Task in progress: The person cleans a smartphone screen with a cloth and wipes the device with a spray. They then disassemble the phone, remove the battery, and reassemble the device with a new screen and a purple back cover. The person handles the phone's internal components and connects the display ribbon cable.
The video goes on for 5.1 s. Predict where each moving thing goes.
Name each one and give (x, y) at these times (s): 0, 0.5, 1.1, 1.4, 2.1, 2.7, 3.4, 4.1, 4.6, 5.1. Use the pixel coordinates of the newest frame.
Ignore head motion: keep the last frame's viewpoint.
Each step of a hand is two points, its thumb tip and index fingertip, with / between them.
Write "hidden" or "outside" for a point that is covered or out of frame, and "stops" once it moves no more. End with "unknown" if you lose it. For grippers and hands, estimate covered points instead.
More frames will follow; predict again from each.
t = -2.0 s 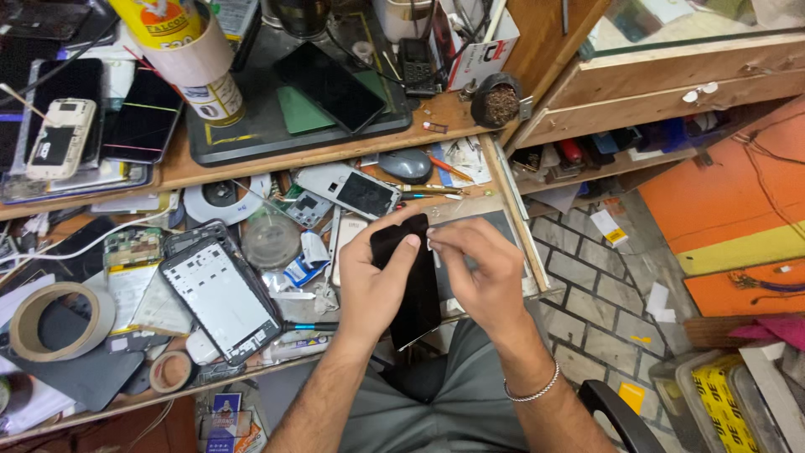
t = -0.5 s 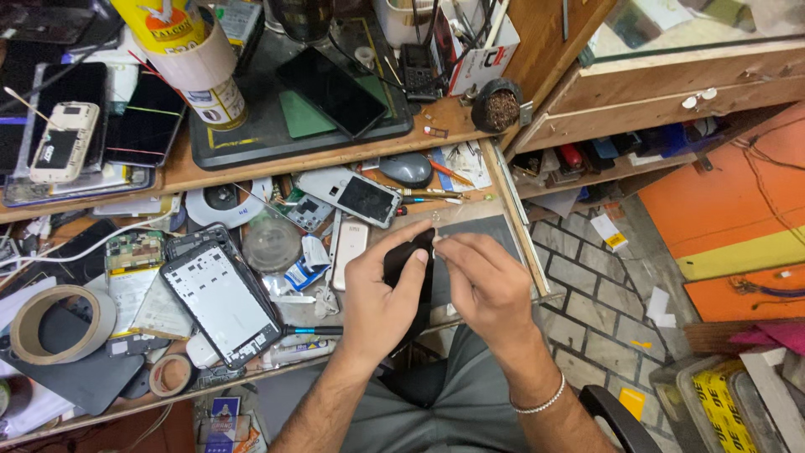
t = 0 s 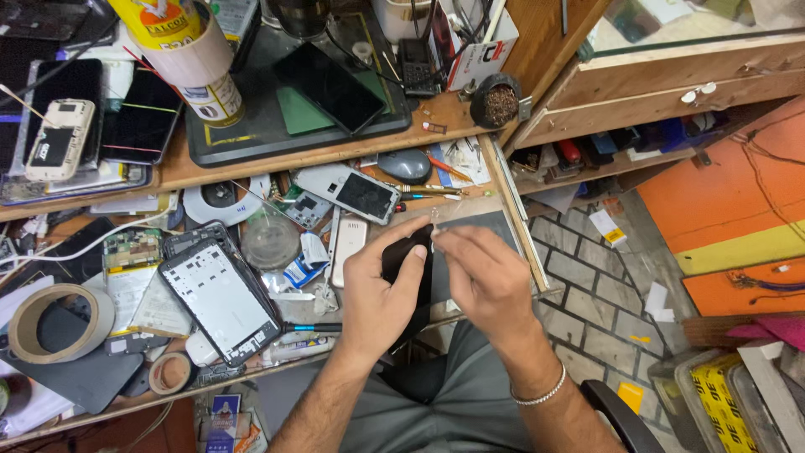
black phone display panel with orange ribbon cable: (415, 287) (416, 289) (417, 288) (420, 295) (415, 290) (457, 257) (446, 265) stops
small white cleaning cloth: (435, 239) (435, 237) (435, 239) (447, 239) (462, 219) (541, 253) (457, 256) (454, 254) (449, 245) outside
left hand: (420, 251)/(424, 221) (420, 253)/(424, 222) (422, 251)/(425, 222) (426, 251)/(423, 224) (436, 253)/(430, 210) (502, 258)/(525, 223) (446, 248)/(445, 252) (443, 243)/(439, 235) (433, 236)/(434, 234) (392, 235)/(392, 230)
right hand: (451, 249)/(440, 235) (451, 246)/(443, 234) (449, 244)/(445, 234) (446, 245)/(456, 225) (477, 200)/(479, 198) (563, 236)/(564, 227) (486, 254)/(480, 236) (468, 249)/(465, 246) (457, 246)/(457, 240) outside

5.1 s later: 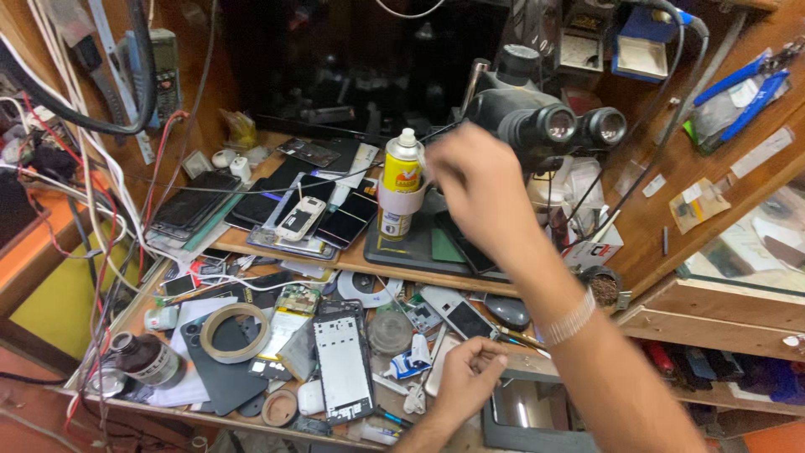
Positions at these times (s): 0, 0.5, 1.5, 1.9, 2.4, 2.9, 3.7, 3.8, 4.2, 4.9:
black phone display panel with orange ribbon cable: (533, 404) (533, 404) (544, 408) (543, 403) (539, 400) (534, 397) (543, 396) (545, 396) (549, 397) (529, 399)
small white cleaning cloth: (428, 170) (395, 133) (517, 314) (573, 398) (578, 390) (529, 399) (496, 376) (500, 372) (519, 372) (549, 373)
left hand: (507, 358)/(506, 354) (480, 353)/(480, 343) (511, 403)/(498, 356) (521, 437)/(509, 356) (509, 429)/(504, 353) (503, 420)/(504, 353) stops
right hand: (442, 170)/(441, 167) (402, 136)/(397, 125) unknown

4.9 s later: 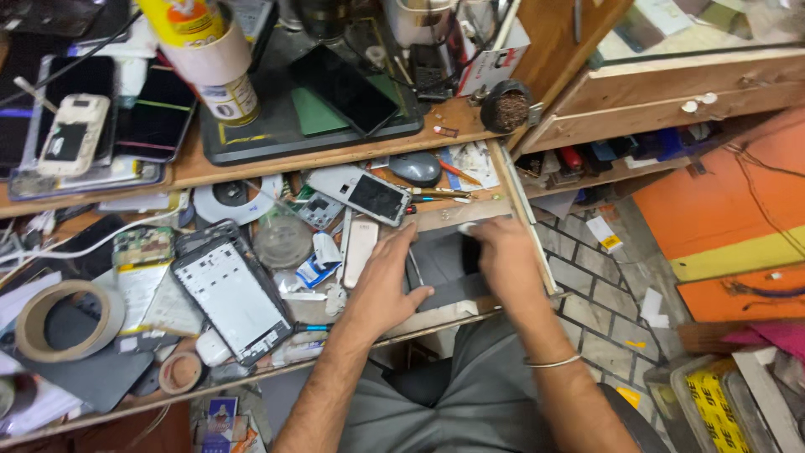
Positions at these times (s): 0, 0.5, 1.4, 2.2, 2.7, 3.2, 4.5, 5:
small white cleaning cloth: (467, 228) (449, 231) (425, 240) (462, 233) (418, 278) (465, 262) (447, 262) (475, 229)
right hand: (476, 247)/(458, 234) (471, 247)/(450, 232) (466, 249)/(452, 242) (486, 245)/(460, 236) (454, 281)/(430, 274) (496, 276)/(464, 264) (471, 275)/(454, 256) (486, 258)/(467, 241)

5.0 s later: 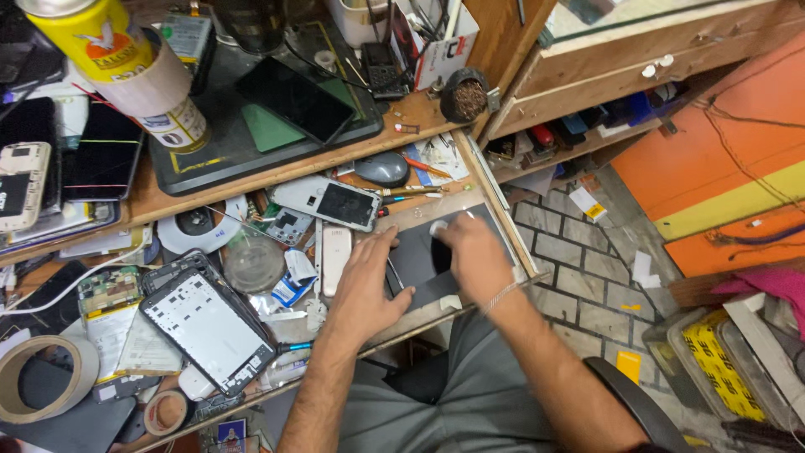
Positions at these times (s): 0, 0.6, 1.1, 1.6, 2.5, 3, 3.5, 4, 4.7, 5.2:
black phone display panel with orange ribbon cable: (431, 253) (438, 254) (430, 251) (418, 254) (403, 324) (410, 359) (409, 363) stops
small white cleaning cloth: (438, 228) (455, 268) (397, 187) (384, 194) stops
left hand: (410, 291)/(394, 227) (411, 290)/(395, 229) (351, 270)/(338, 243) (375, 277)/(356, 245) (395, 271)/(402, 241) (413, 303)/(420, 281) (413, 306)/(419, 295) (411, 307)/(419, 295) (410, 309)/(418, 292) (410, 308)/(419, 277)
right hand: (463, 251)/(443, 236) (468, 286)/(449, 266) (436, 205)/(421, 195) (420, 274)/(405, 234) (439, 253)/(441, 199) (431, 273)/(401, 205) (434, 267)/(415, 234) (430, 278)/(418, 234) (448, 265)/(444, 240) (454, 244)/(458, 206)

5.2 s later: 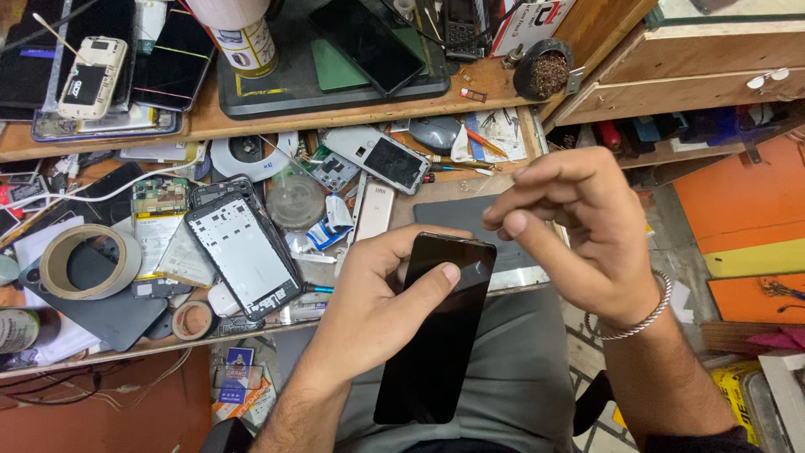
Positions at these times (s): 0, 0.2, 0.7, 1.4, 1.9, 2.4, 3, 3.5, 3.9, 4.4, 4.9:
black phone display panel with orange ribbon cable: (435, 330) (435, 327) (430, 322) (445, 306) (447, 298) (445, 269) (439, 253) (442, 247) (439, 250) (430, 202) (460, 243)
left hand: (452, 272)/(467, 244) (451, 273)/(465, 243) (444, 265)/(457, 238) (449, 267)/(457, 235) (454, 263)/(458, 231) (439, 236)/(438, 226) (412, 222)/(419, 213) (419, 229)/(414, 223) (422, 230)/(417, 226) (386, 201)/(383, 198) (444, 302)/(447, 293)
right hand: (515, 217)/(531, 175) (487, 242)/(510, 196) (490, 254)/(490, 249) (481, 238)/(497, 167) (481, 236)/(524, 166) (474, 257)/(513, 163) (453, 255)/(455, 236) (449, 260)/(458, 242) (446, 263)/(455, 244) (508, 221)/(501, 203) (504, 241)/(443, 202)

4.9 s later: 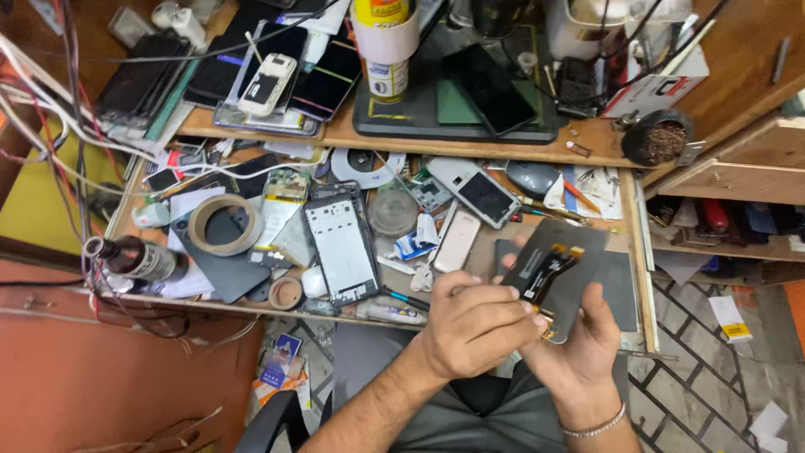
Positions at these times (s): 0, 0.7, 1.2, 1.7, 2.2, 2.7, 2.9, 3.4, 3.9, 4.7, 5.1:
black phone display panel with orange ribbon cable: (553, 277) (643, 251) (652, 268) (669, 230) (710, 246) (765, 307) (677, 278) (640, 274) (620, 239) (555, 268) (548, 258)
opened phone body with silver plate and black frame: (342, 247) (335, 251) (331, 239) (390, 216) (448, 200) (470, 205) (472, 200) (471, 194) (459, 212) (485, 207) (486, 205)
left hand: (526, 329)/(535, 321) (343, 250)/(291, 221) (325, 230)/(309, 211) (325, 207)/(375, 178) (421, 210)/(421, 148) (433, 215)/(464, 131) (444, 206)/(458, 132) (445, 201)/(463, 135) (447, 180)/(452, 184) (480, 211)/(447, 162) (486, 214)/(459, 170)
right hand: (602, 284)/(538, 236) (622, 296)/(629, 221) (626, 282)/(675, 224) (624, 277)/(668, 217) (656, 301)/(706, 227) (708, 366)/(760, 248) (625, 352)/(670, 248) (596, 345)/(638, 247) (662, 238)/(613, 213) (564, 263)/(566, 250) (554, 275)/(566, 251)

